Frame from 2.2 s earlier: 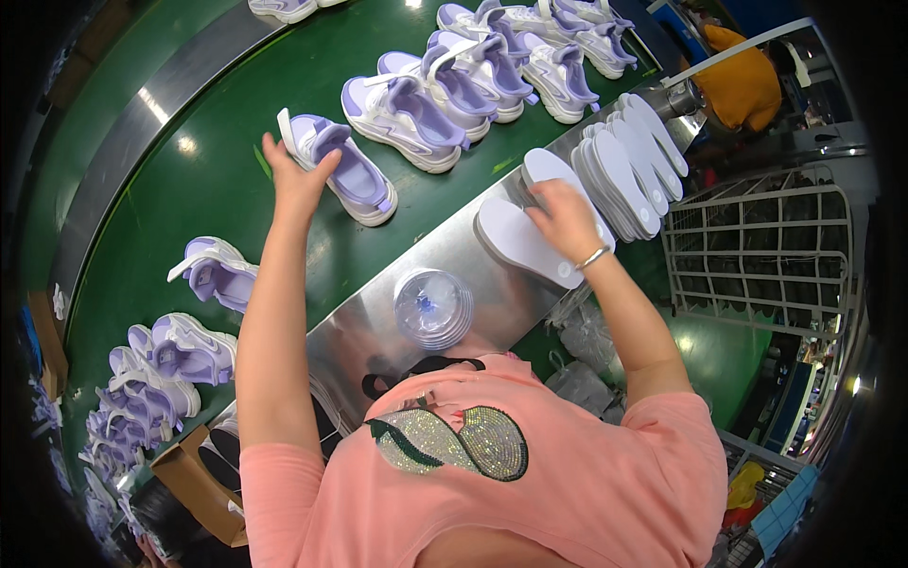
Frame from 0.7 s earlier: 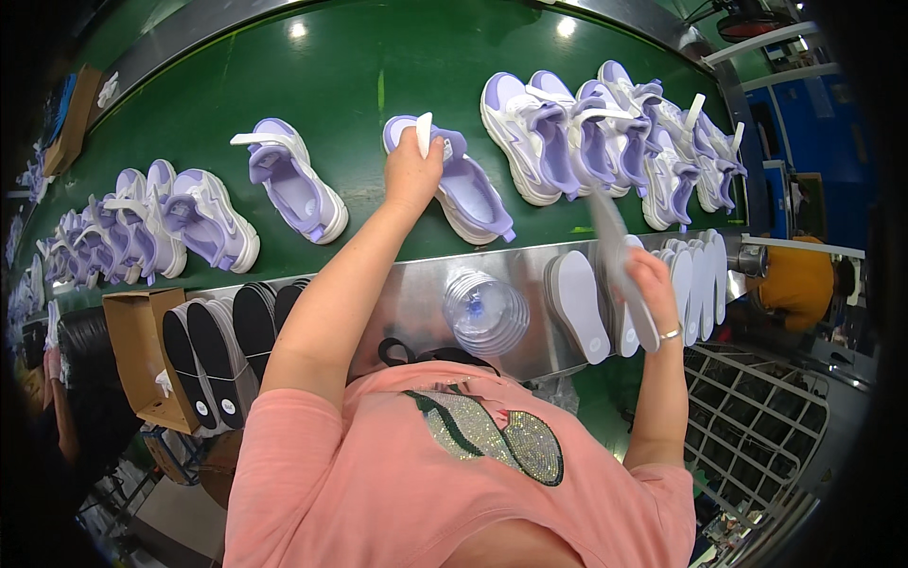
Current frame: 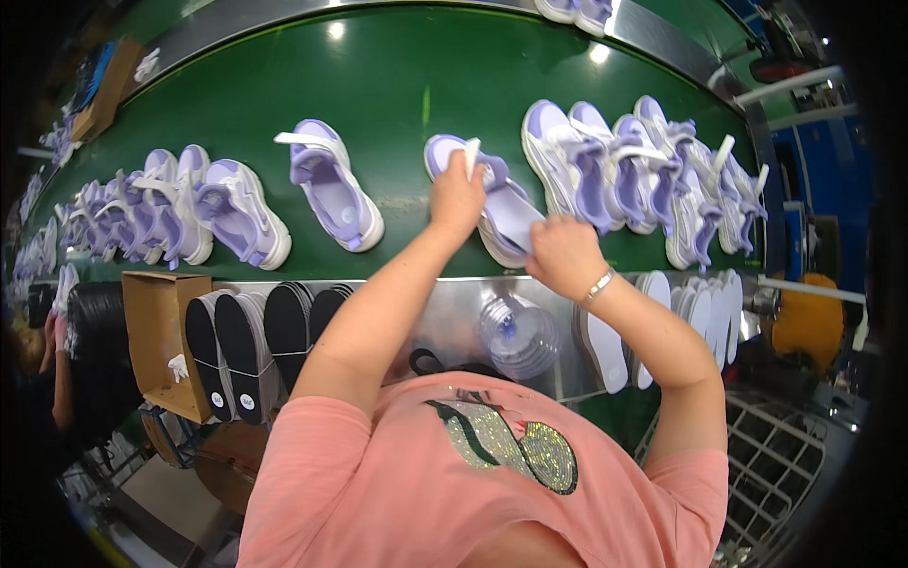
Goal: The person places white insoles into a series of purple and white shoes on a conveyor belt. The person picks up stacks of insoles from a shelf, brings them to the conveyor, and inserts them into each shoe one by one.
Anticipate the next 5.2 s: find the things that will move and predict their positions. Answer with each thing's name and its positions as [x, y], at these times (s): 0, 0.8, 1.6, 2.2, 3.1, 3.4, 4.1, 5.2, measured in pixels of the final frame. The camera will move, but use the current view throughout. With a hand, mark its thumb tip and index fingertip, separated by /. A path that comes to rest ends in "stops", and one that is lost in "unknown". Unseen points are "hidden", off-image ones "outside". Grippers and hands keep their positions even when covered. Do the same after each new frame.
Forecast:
purple and white shoe: [485, 199] [484, 196] [489, 202] [430, 164] stops
purple and white shoe: [565, 166] [565, 166] [565, 166] [565, 166] [536, 187] [528, 196] stops
white insole: [606, 349] [606, 349] [606, 349] [606, 349] [659, 300] [595, 228] [572, 213] [567, 221]
left hand: [482, 165]/[468, 159] [483, 167]/[469, 160] [471, 147]/[474, 165] [460, 118]/[456, 102] [555, 160]/[541, 148] [537, 154]/[530, 156] [540, 196]/[542, 164] [543, 189]/[542, 171]
right hand: [540, 252]/[544, 244] [501, 227]/[500, 225] [496, 186]/[491, 175] [562, 344]/[560, 334] [635, 328]/[646, 323] [589, 262]/[590, 258] [561, 236]/[563, 235] [562, 265]/[553, 258]

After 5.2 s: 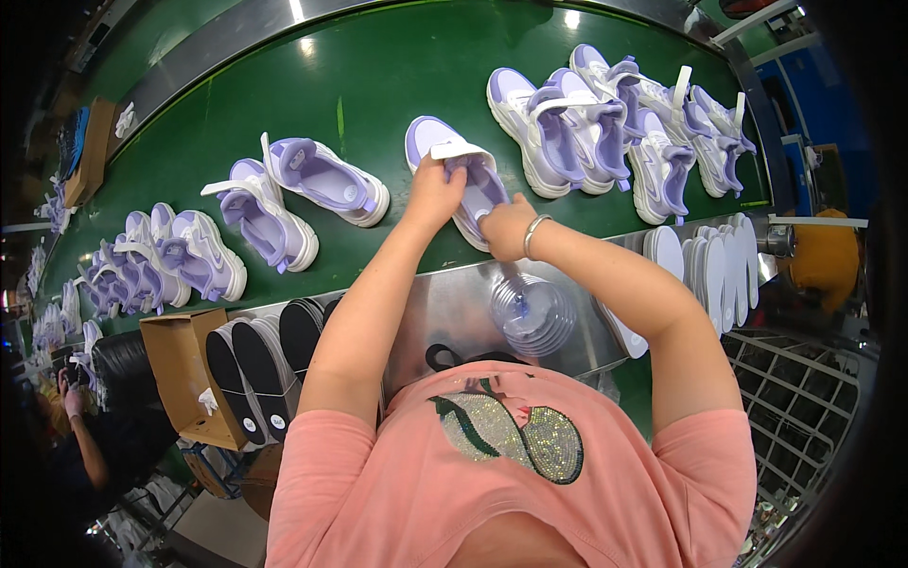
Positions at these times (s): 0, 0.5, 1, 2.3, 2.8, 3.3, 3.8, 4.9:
purple and white shoe: [457, 182] [460, 184] [451, 180] [464, 189] [464, 189] [453, 198] [454, 179] [416, 168]
white insole: hidden hidden hidden hidden hidden [690, 272] [690, 272] [706, 261]
left hand: [459, 171]/[457, 152] [450, 147]/[454, 151] [453, 191]/[450, 150] [440, 158]/[447, 157] [436, 154]/[445, 155] [437, 216]/[413, 178] [451, 198]/[438, 166] [510, 132]/[493, 82]
right hand: [503, 245]/[496, 238] [480, 190]/[480, 192] [468, 209]/[472, 208] [480, 166]/[459, 148] [461, 161]/[458, 161] [600, 312]/[591, 306] [464, 224]/[460, 223] [679, 274]/[695, 262]

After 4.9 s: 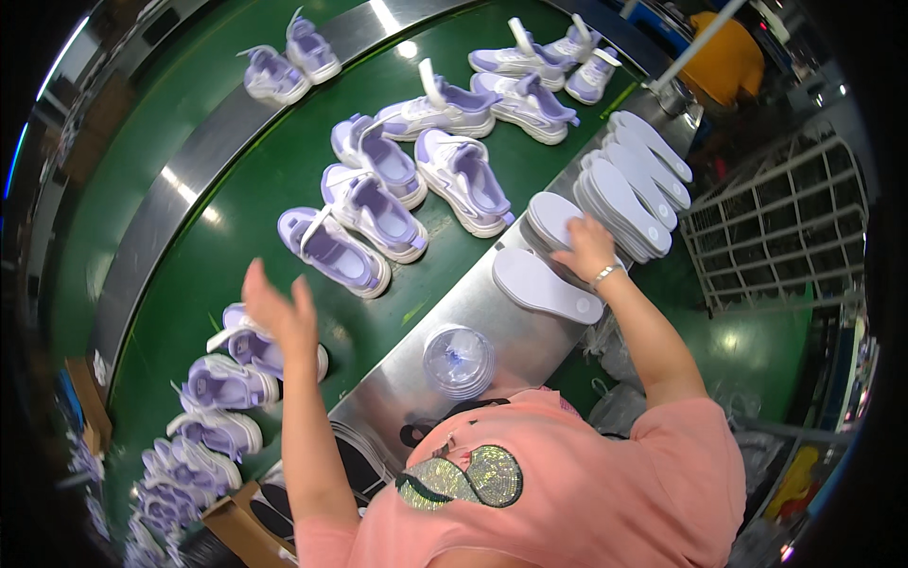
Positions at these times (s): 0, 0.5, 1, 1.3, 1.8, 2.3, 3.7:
purple and white shoe: [335, 253] [345, 280] [347, 286] [349, 288] [348, 285] [350, 288] [296, 296]
white insole: [567, 230] [529, 275] [355, 287] [358, 287] hidden hidden hidden
left hand: [298, 282]/[253, 264] [317, 259]/[301, 251] [316, 270]/[311, 268] [319, 271]/[312, 269] [323, 276]/[317, 271] [322, 276]/[315, 273] [401, 242]/[385, 225]
right hand: [558, 255]/[567, 231] [522, 262]/[525, 262] [389, 290]/[389, 279] [402, 296]/[401, 288] [386, 293]/[384, 289] [393, 295]/[393, 292] [510, 325]/[506, 312]

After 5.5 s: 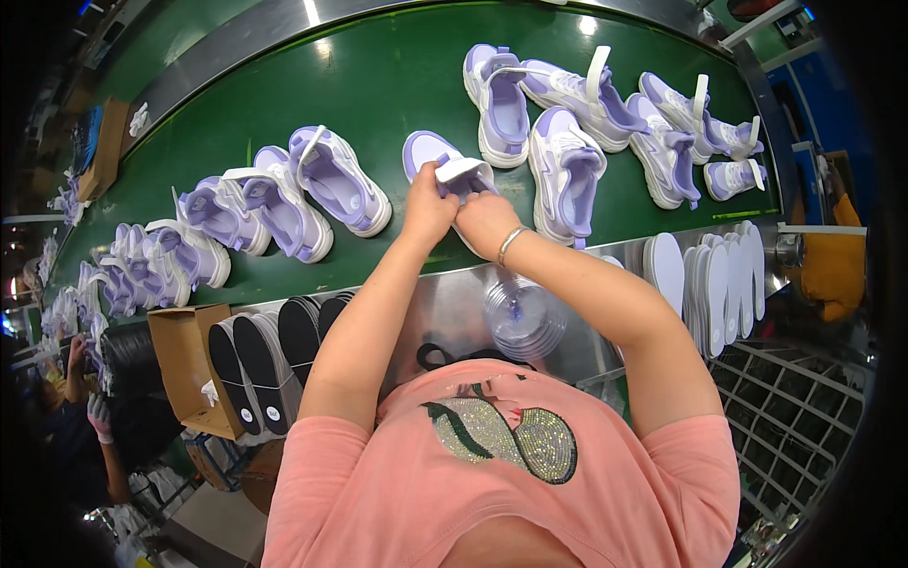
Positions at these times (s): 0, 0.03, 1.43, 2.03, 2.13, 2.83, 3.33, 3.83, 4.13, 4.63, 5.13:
purple and white shoe: [448, 185] [450, 186] [462, 196] [406, 169] stops
purple and white shoe: [498, 105] [498, 105] [498, 105] [498, 105] [498, 105] [477, 139] [519, 163] [520, 179] [517, 177] [524, 181] [516, 180]
purple and white shoe: [566, 175] [566, 175] [566, 175] [566, 175] [566, 175] [552, 150] [601, 159] stops
purple and white shoe: [582, 104] [582, 104] [582, 104] [582, 104] [582, 104] [590, 114] [632, 147] stops
white insole: [667, 273] [667, 273] [667, 273] [667, 273] [667, 273] [667, 273] [723, 274] [720, 258] [598, 208] [591, 190] hidden
left hand: [448, 195]/[438, 166] [448, 195]/[439, 167] [433, 151]/[450, 170] [402, 126]/[387, 104] [449, 130]/[440, 100] [502, 192]/[495, 178] [530, 150]/[511, 112] [504, 147]/[492, 130] [511, 147]/[501, 148] [517, 153]/[501, 143] [513, 155]/[498, 146]
right hand: [471, 224]/[472, 224] [468, 223]/[471, 223] [465, 181]/[457, 172] [569, 328]/[563, 320] [573, 295]/[576, 286] [590, 151]/[594, 147] [681, 250]/[692, 244] [682, 264]/[681, 271] [560, 207]/[560, 211] [581, 230]/[580, 221] [537, 208]/[533, 207]

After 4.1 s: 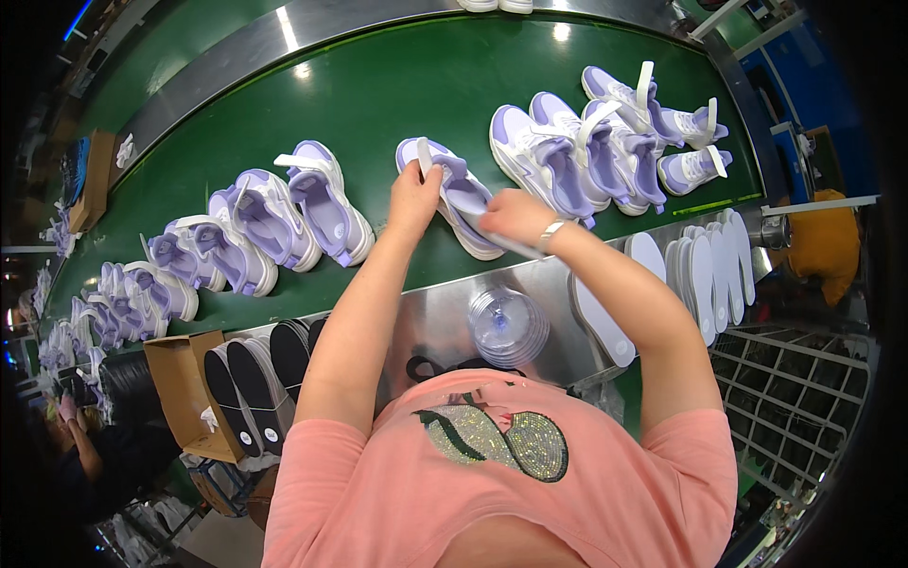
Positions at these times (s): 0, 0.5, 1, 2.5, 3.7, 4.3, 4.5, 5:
purple and white shoe: [451, 196] [457, 199] [451, 199] [454, 192] [404, 178] stops
purple and white shoe: [539, 165] [539, 165] [539, 165] [539, 165] [520, 190] [513, 185] stops
white insole: [494, 227] [481, 210] hidden hidden hidden hidden hidden hidden
white insole: [603, 324] [603, 324] hidden hidden [618, 226] [560, 196] [555, 191] hidden
left hand: [436, 168]/[431, 169] [442, 174]/[427, 165] [439, 176]/[425, 168] [461, 185]/[449, 174] [515, 155]/[509, 155] [525, 171]/[516, 158] [514, 184]/[510, 159] [516, 190]/[514, 164]
right hand: [488, 224]/[490, 227] [512, 245]/[511, 235] [473, 226]/[471, 224] [486, 224]/[489, 228] [614, 261]/[618, 257] [552, 220]/[552, 214] [541, 220]/[541, 209] [535, 220]/[535, 217]

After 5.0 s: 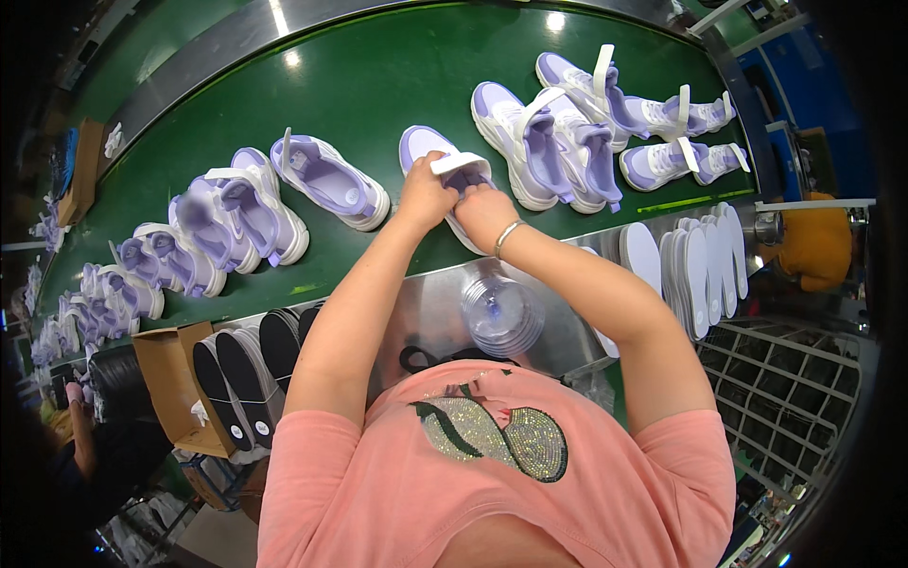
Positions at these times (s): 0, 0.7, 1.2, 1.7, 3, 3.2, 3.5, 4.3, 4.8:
purple and white shoe: [447, 182] [449, 186] [453, 186] [399, 156] [401, 164] stops
purple and white shoe: [521, 143] [521, 143] [521, 143] [521, 143] [507, 186] [505, 183] [507, 184] [501, 182] [512, 181]
white insole: [641, 256] [641, 256] [641, 256] [659, 260] [579, 213] [552, 188] [565, 190] hidden hidden
left hand: [450, 188]/[449, 161] [447, 167]/[442, 169] [448, 168]/[440, 164] [477, 137]/[463, 92] [508, 157]/[494, 147] stops
right hand: [469, 220]/[471, 217] [467, 217]/[466, 205] [493, 250]/[486, 235] [647, 284]/[662, 269] [553, 216]/[554, 214] [537, 216]/[539, 204] [563, 228]/[561, 216] [524, 209]/[521, 205] [550, 237]/[540, 228]

